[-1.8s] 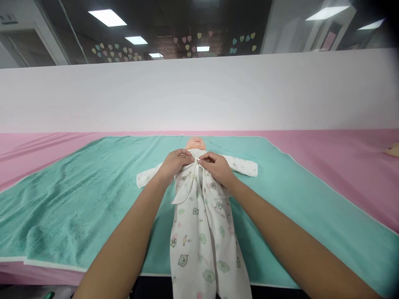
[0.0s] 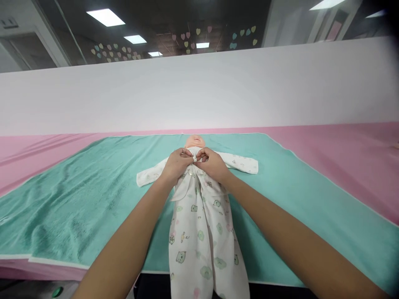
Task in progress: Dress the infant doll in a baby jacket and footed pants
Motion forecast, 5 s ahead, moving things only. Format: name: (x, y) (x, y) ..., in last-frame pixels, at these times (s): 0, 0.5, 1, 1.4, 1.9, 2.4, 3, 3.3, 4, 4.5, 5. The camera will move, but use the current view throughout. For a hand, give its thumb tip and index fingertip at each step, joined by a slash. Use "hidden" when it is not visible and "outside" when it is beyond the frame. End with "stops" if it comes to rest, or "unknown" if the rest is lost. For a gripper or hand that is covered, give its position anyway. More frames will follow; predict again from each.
left hand: (193, 161)/(192, 156) (197, 161)/(196, 156) (195, 161)/(194, 155) (196, 165)/(193, 169) (194, 173)/(190, 176) (198, 169)/(196, 169) (200, 172)/(197, 169) (193, 174)/(195, 168) (196, 172)/(194, 168) (199, 176)/(196, 175) (164, 159)/(164, 164)
right hand: (195, 163)/(197, 159) (197, 160)/(199, 159) (201, 158)/(199, 158) (194, 178)/(205, 176) (201, 171)/(204, 176) (199, 172)/(200, 174) (199, 176)/(203, 172) (199, 176)/(205, 174) (198, 173)/(204, 171) (197, 174)/(203, 172) (229, 163)/(227, 157)

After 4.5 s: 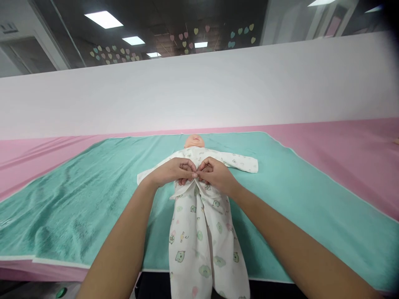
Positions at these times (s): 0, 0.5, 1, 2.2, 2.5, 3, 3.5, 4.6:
infant doll: (195, 143) (195, 143) (195, 143) (195, 143) (195, 143) (198, 143) (202, 146) (211, 131)
white printed baby jacket: (196, 166) (198, 167) (198, 167) (199, 168) (200, 168) (209, 150) stops
white printed baby pants: (203, 238) (203, 238) (203, 238) (203, 238) (203, 238) (204, 237) (206, 249) (210, 189)
left hand: (199, 176)/(196, 175) (164, 160)/(164, 164) (148, 167)/(146, 167) (146, 171)/(141, 174) (132, 167)/(130, 166) (181, 200)/(176, 186) (180, 224)/(178, 213) (203, 169)/(199, 162)
right hand: (197, 174)/(202, 172) (229, 162)/(227, 157) (248, 162)/(251, 159) (261, 166)/(256, 159) (262, 165)/(257, 159) (227, 200)/(224, 190) (238, 214)/(239, 219) unknown

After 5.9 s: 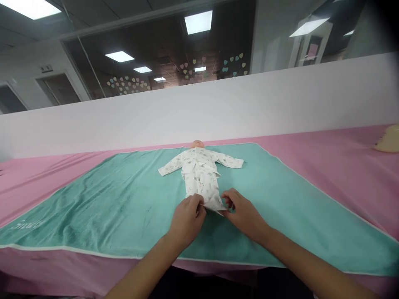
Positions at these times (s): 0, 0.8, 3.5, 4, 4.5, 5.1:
white printed baby pants: (203, 190) (204, 196) (205, 200) stops
crumpled white clothes with teal print: hidden hidden hidden (196, 200) (263, 188) (273, 185)
left hand: (199, 207)/(202, 207) (197, 221)/(204, 220) unknown
right hand: (222, 209)/(223, 205) (225, 211)/(231, 217) (223, 166)/(221, 169) (185, 206)/(185, 174) (270, 193)/(261, 171) (193, 151)/(196, 151)

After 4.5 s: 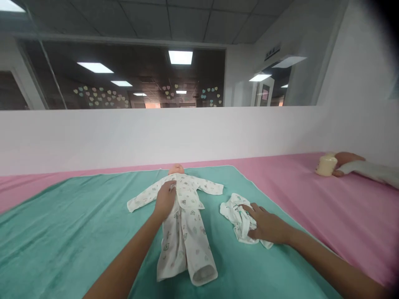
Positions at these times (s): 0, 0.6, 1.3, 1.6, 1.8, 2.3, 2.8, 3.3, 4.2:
left hand: (174, 186)/(177, 180) (171, 181)/(176, 173) (175, 182)/(180, 175) (173, 187)/(179, 182) (172, 187)/(178, 181) (173, 188)/(179, 182) (173, 191)/(180, 189) (172, 194)/(180, 191) (176, 199)/(180, 193)
right hand: (254, 229)/(243, 202) (173, 178)/(176, 177) (182, 174)/(182, 178) (176, 186)/(179, 186) (176, 186)/(179, 186) (180, 184)/(180, 187) (181, 189)/(184, 191) (179, 198)/(180, 201) (181, 193)/(184, 197)

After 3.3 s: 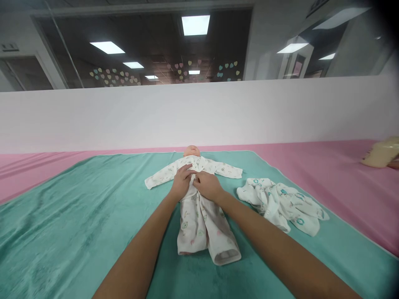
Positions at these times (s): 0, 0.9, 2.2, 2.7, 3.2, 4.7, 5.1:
white printed baby jacket: (194, 170) (195, 171) (194, 172) (174, 182) (175, 184) (221, 176) (219, 177)
left hand: (189, 175)/(197, 173) (193, 180)/(198, 174) (176, 171)/(173, 165) (168, 168)/(168, 169) (160, 175)/(164, 172) (215, 160)/(210, 159) (205, 171)/(206, 161)
right hand: (197, 179)/(197, 183) (198, 174)/(202, 179) (185, 164)/(185, 160) (174, 171)/(171, 168) (184, 163)/(184, 160) (237, 165)/(239, 167) (242, 165)/(242, 164)

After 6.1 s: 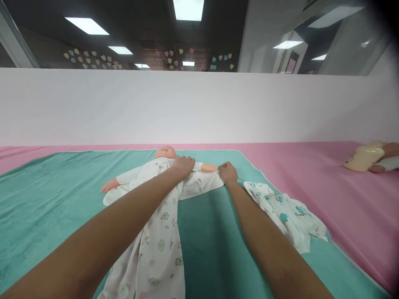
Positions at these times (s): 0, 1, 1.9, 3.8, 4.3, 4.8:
infant doll: (163, 161) (135, 183) (135, 183) (135, 183) (135, 183) (132, 186)
white printed baby pants: (153, 245) (150, 244) (150, 255) hidden hidden (78, 269)
left hand: (190, 169)/(192, 165) (143, 184)/(142, 186) (125, 211)/(128, 213) unknown
right hand: (222, 167)/(222, 167) (163, 184)/(173, 181) (175, 204)/(180, 207) unknown

